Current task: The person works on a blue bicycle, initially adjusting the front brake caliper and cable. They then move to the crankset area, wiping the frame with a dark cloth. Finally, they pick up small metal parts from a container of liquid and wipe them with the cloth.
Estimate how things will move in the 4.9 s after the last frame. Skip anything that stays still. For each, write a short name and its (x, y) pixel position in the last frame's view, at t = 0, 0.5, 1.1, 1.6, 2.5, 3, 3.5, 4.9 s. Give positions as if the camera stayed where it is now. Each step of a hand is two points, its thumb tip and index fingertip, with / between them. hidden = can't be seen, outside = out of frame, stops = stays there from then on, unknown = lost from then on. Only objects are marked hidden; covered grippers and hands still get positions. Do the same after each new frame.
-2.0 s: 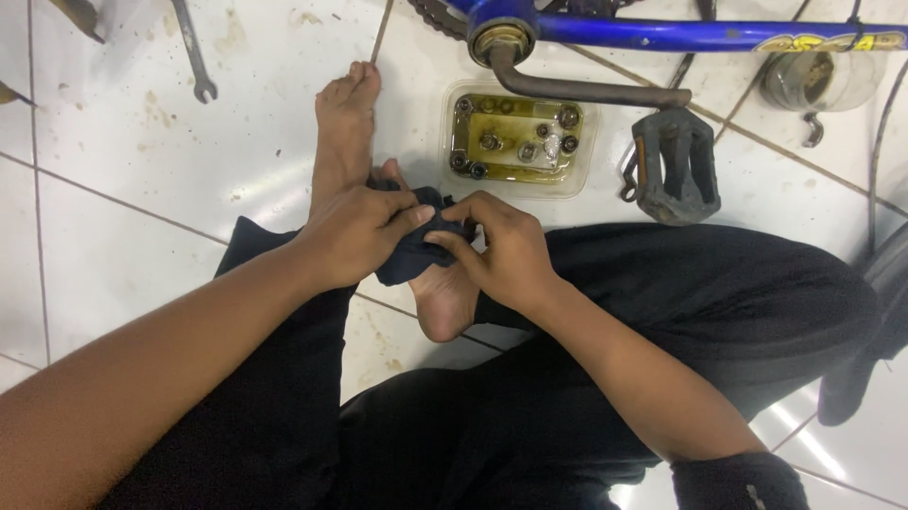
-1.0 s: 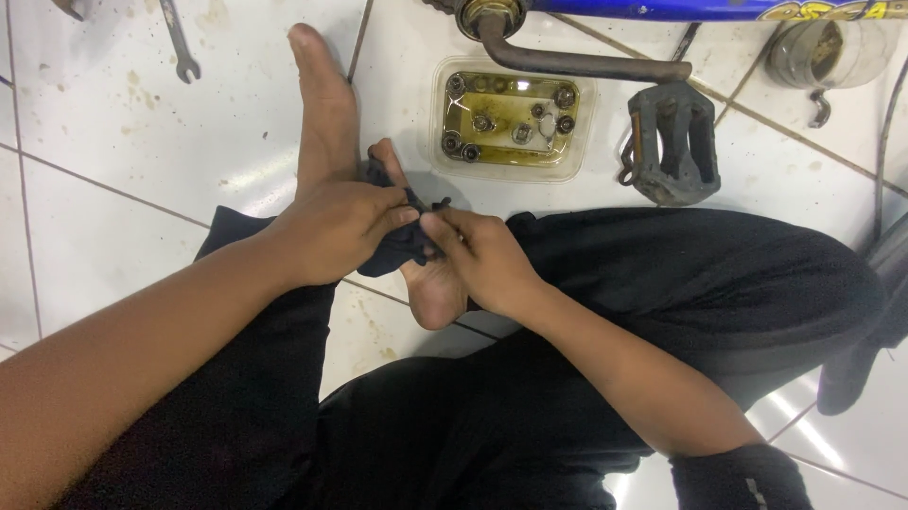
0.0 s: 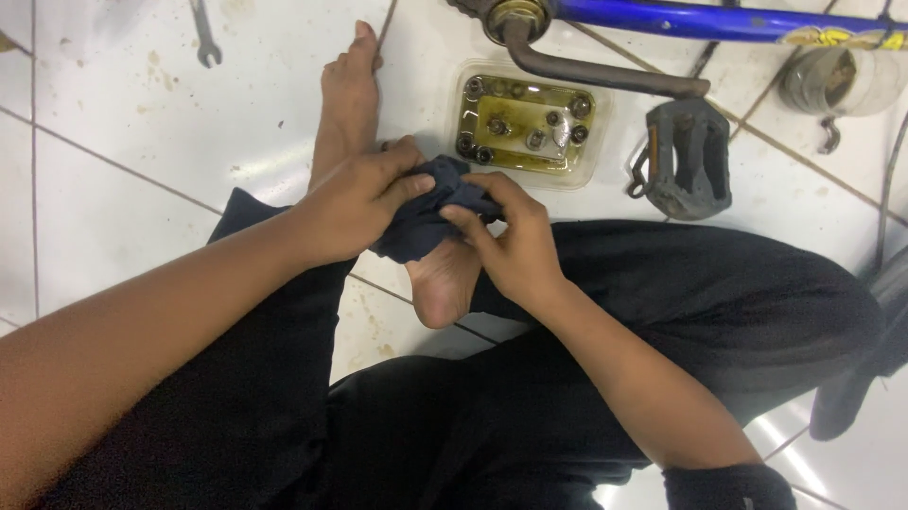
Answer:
dark blue cloth: (430, 213) (442, 200) (419, 201) (422, 222) (425, 237) (412, 241) stops
left hand: (435, 172)/(428, 192) (433, 172)/(442, 169) (414, 162)/(438, 162) (406, 256)/(418, 263) (425, 225)/(425, 247) (404, 202)/(409, 224) (410, 199)/(426, 207) (416, 207)/(418, 215)
right hand: (446, 205)/(457, 184) (440, 234)/(419, 220) (486, 207)/(469, 168) (472, 190)/(474, 180) (443, 217)/(430, 204) (437, 235)/(433, 204) (442, 227)/(436, 203) (442, 243)/(434, 223)

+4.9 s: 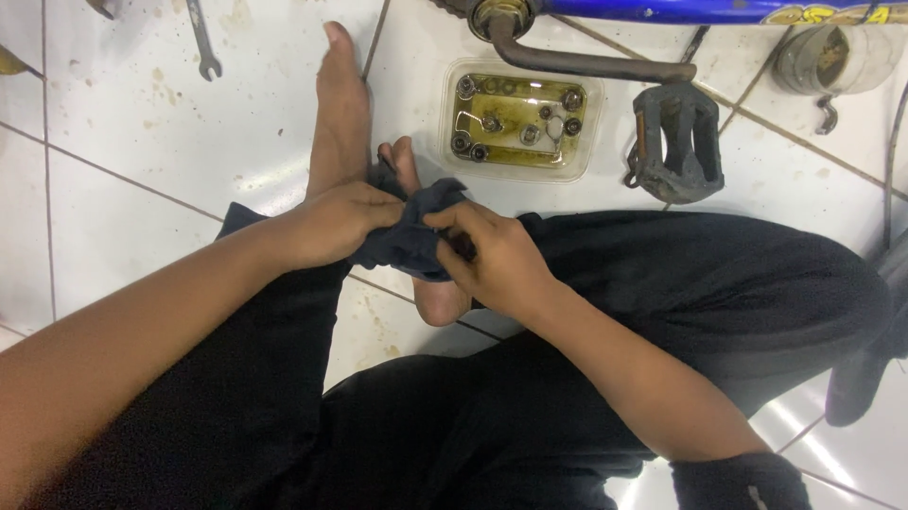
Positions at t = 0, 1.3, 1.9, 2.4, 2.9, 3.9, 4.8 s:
dark blue cloth: (411, 235) (437, 247) (435, 241) (431, 244) (431, 244) (412, 237) (426, 252)
small dark metal nut: (546, 112) (546, 112) (547, 108) (545, 113) (539, 102) (543, 88) (543, 88)
left hand: (413, 207)/(416, 216) (420, 203)/(401, 247) (421, 219)/(381, 255) (419, 218)/(380, 254) (419, 217)/(377, 252) (401, 181)/(395, 199) (434, 194)/(408, 214)
right hand: (439, 241)/(430, 221) (481, 216)/(474, 195) (551, 123)/(552, 100) (550, 123)/(551, 110) (541, 113)/(547, 101) (418, 207)/(406, 196) (433, 210)/(413, 219)

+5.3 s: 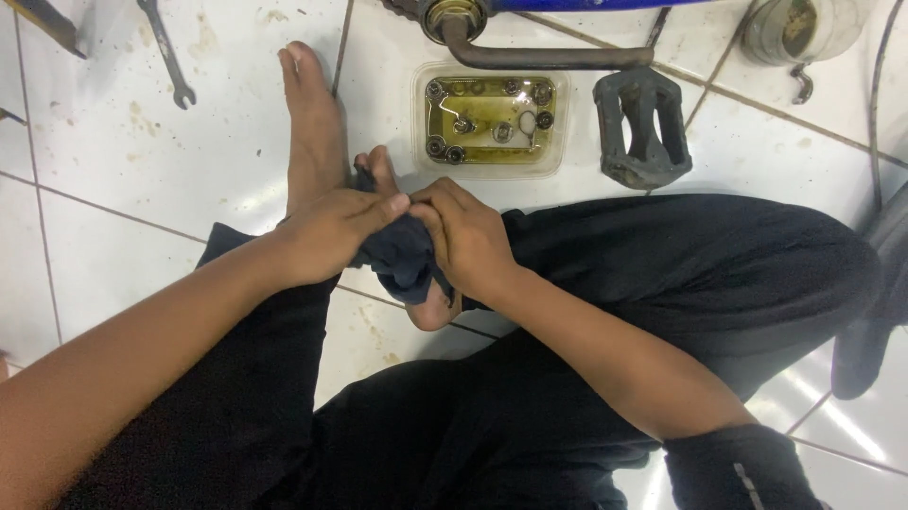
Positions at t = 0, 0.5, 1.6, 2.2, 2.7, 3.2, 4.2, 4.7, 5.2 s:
dark blue cloth: (399, 252) (413, 257) (374, 236) (384, 215) (378, 257) (390, 249) (392, 243) (378, 249) (401, 240)
dark metal bolt: hidden hidden (403, 209) hidden hidden hidden hidden hidden (467, 197)
left hand: (399, 195)/(393, 234) (333, 118)/(371, 169) (362, 176)/(365, 202) (368, 229)/(391, 195) (378, 221)/(390, 219) (382, 226)/(392, 224) (359, 220)/(370, 215) (366, 204)/(376, 205) (376, 203)/(376, 206)
right hand: (413, 205)/(409, 209) (421, 202)/(414, 236) (424, 199)/(401, 238) (407, 220)/(399, 259) (397, 243)/(404, 230) (409, 228)/(402, 257) (432, 172)/(430, 160) (396, 221)/(391, 210) (484, 199)/(483, 195)

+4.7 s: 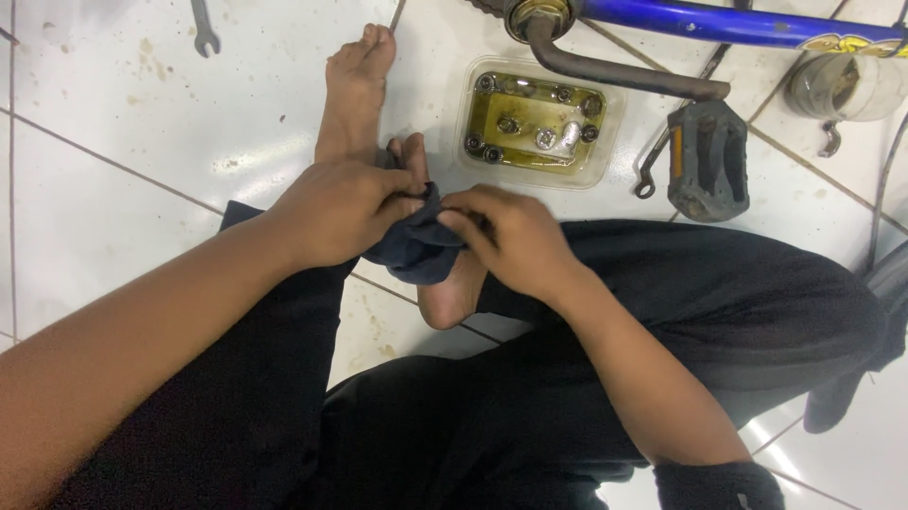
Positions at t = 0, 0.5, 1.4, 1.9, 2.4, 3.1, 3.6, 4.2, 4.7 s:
dark blue cloth: (418, 241) (439, 234) (434, 235) (435, 237) (442, 235) (438, 229) stops
dark metal bolt: hidden (514, 199) (500, 174) (515, 212) (510, 198) stops
right hand: (445, 214)/(437, 202) (533, 204)/(528, 199) (504, 190)/(483, 186) (528, 222)/(530, 214) (529, 214)/(530, 201) (543, 102)/(537, 83) (533, 88)/(536, 79) (530, 95)/(535, 88) (528, 114)/(527, 105)

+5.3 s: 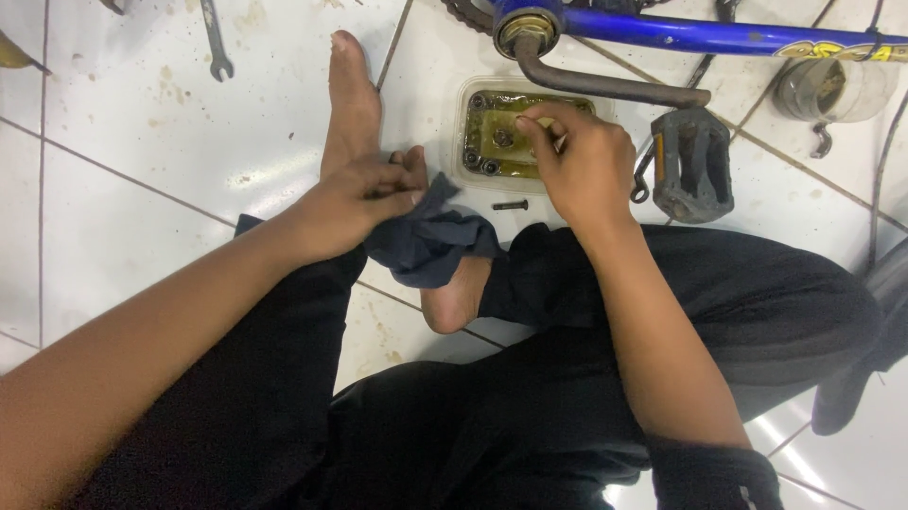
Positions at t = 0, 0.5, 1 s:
dark blue cloth: (430, 238) (412, 204) (433, 213)
thin metal washer: (519, 125) (518, 144) (474, 187)
left hand: (419, 188)/(423, 189) (399, 192)/(392, 195) (435, 211)/(461, 178)
right hand: (528, 124)/(530, 118) (535, 145)/(523, 141) (470, 191)/(466, 182)

